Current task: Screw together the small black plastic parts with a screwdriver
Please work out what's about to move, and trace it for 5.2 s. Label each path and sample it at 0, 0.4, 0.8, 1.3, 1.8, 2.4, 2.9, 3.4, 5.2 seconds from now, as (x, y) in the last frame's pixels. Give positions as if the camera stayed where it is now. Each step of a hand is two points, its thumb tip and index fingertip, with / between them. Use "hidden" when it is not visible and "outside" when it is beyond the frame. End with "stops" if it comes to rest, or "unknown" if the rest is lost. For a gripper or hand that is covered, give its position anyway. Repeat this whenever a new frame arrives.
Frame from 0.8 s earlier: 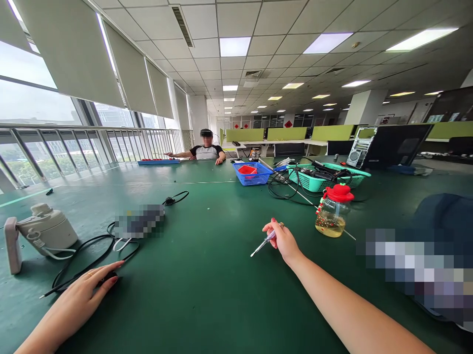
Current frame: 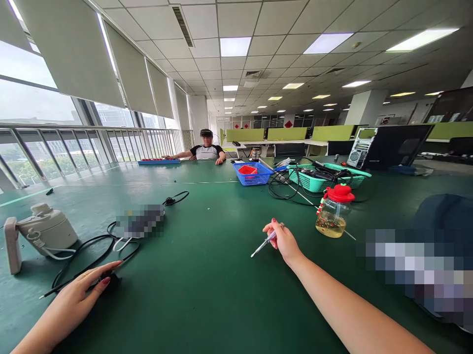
left hand: (110, 278)/(119, 262) (113, 280)/(120, 269) (114, 281)/(121, 269) (115, 283)/(120, 276) (104, 277)/(104, 265) (108, 276)/(106, 265) (110, 275)/(111, 273) (103, 266)/(101, 269) unknown

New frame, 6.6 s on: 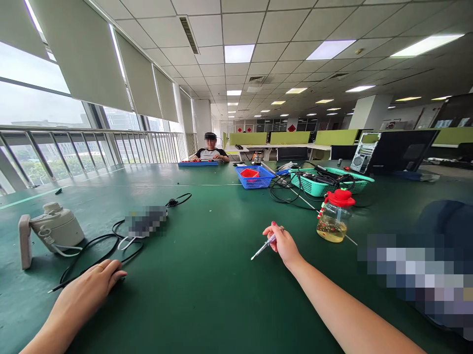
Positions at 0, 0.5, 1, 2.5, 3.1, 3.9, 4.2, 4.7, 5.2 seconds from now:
small silver screwdriver: (267, 244) (267, 244) (270, 227) (274, 220) (260, 237) stops
left hand: (123, 269)/(119, 275) (122, 269)/(119, 272) (126, 270)/(122, 271) (125, 273)/(125, 271) (103, 266)/(108, 267) (108, 272)/(110, 273) (109, 270)/(104, 269) (108, 271)/(102, 273) (92, 272)/(93, 281)
right hand: (272, 221)/(264, 235) (272, 221)/(265, 235) (274, 219)/(268, 227) (272, 226)/(266, 220) (261, 231)/(256, 237) stops

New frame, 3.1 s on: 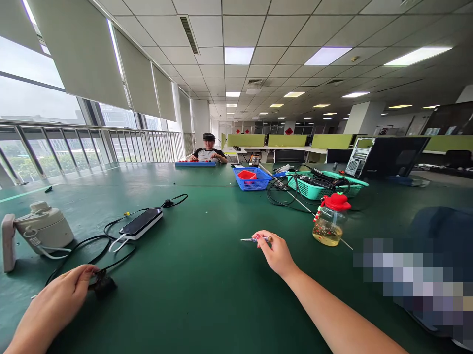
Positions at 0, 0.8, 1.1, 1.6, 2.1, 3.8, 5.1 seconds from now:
small silver screwdriver: (256, 240) (256, 240) (256, 240) (257, 240) (255, 241) (256, 241) (247, 262)
black plastic housing block: (105, 288) (105, 288) (105, 288) (105, 288) (105, 288) (139, 269) (233, 246)
flat black plastic cover: (97, 275) (91, 282) (91, 279) (90, 279) (87, 277) hidden hidden
left hand: (93, 269)/(98, 270) (97, 276)/(100, 276) (99, 273)/(94, 272) (97, 274)/(91, 276) (80, 275)/(81, 285) (150, 272)/(154, 262) (235, 249)/(236, 237)
right hand: (257, 234)/(252, 240) (257, 235)/(252, 240) (257, 235)/(252, 240) (257, 236)/(252, 241) (256, 236)/(252, 242) (255, 238)/(251, 243) (244, 261)/(240, 266)

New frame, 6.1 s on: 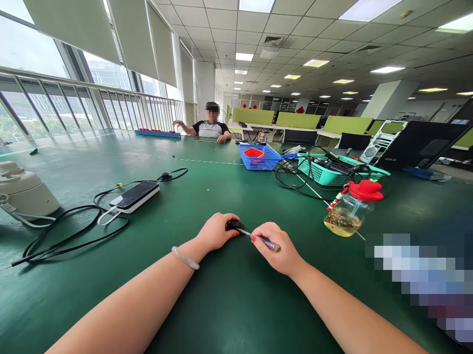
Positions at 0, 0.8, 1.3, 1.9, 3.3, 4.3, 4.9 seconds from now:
small silver screwdriver: (260, 240) (264, 226) (256, 236) (254, 245) (257, 244) (260, 237) (267, 227)
right hand: (253, 236)/(253, 245) (258, 225)/(260, 227) (247, 237)/(252, 237) (248, 240)/(249, 245) (252, 240)/(251, 246) (257, 233)/(257, 239) (262, 225)/(263, 228)

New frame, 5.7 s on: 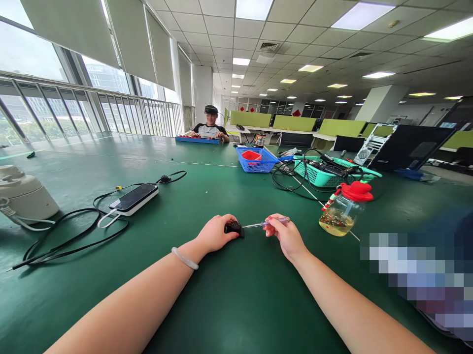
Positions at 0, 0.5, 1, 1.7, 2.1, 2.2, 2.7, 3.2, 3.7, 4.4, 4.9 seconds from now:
small silver screwdriver: (266, 223) (261, 229) (269, 220) (262, 227) (263, 232) (262, 233) (257, 239) (254, 233) (266, 223) (262, 221) (262, 227)
small black plastic insert: hidden hidden hidden (243, 213) (243, 213) (243, 213) (243, 213) (243, 213) (243, 213) (243, 214) (236, 223)
left hand: (237, 234)/(237, 225) (237, 235)/(238, 225) (237, 235)/(239, 223) (237, 239)/(239, 225) (237, 239)/(240, 224) (237, 239)/(240, 224) (237, 241)/(238, 225) (238, 240)/(240, 226) (238, 235)/(242, 220) (229, 221)/(231, 223) (232, 229)/(232, 223)
right hand: (267, 216)/(266, 222) (259, 226)/(256, 228) (269, 217)/(266, 219) (258, 222)/(258, 229) (259, 229)/(258, 238) (258, 231)/(257, 238) (251, 234)/(250, 240) (250, 229)/(249, 236) (269, 217)/(265, 224) (259, 223)/(256, 221) (264, 221)/(259, 225)

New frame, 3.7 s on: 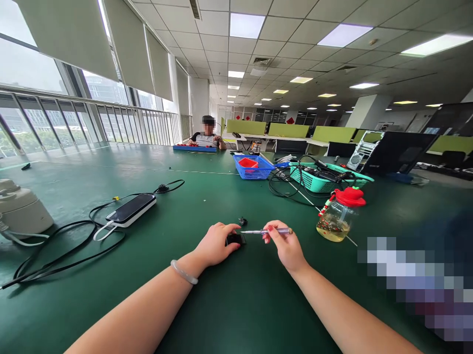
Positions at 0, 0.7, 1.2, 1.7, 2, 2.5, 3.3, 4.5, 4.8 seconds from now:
black plastic housing block: (236, 240) (236, 241) (230, 236) (232, 238) (234, 240) (231, 248) (68, 301) stops
small black plastic insert: (242, 221) (242, 222) (235, 232) hidden hidden hidden hidden hidden hidden
left hand: (238, 245)/(241, 229) (229, 231)/(230, 232) (231, 238)/(232, 232) (238, 243)/(237, 232) (234, 238)/(238, 236) (231, 247)/(234, 243) (78, 256)/(89, 245) (50, 294)/(93, 267) unknown
right hand: (268, 226)/(264, 232) (258, 231)/(255, 229) (263, 229)/(258, 234) (261, 229)/(256, 234) (265, 221)/(261, 232) stops

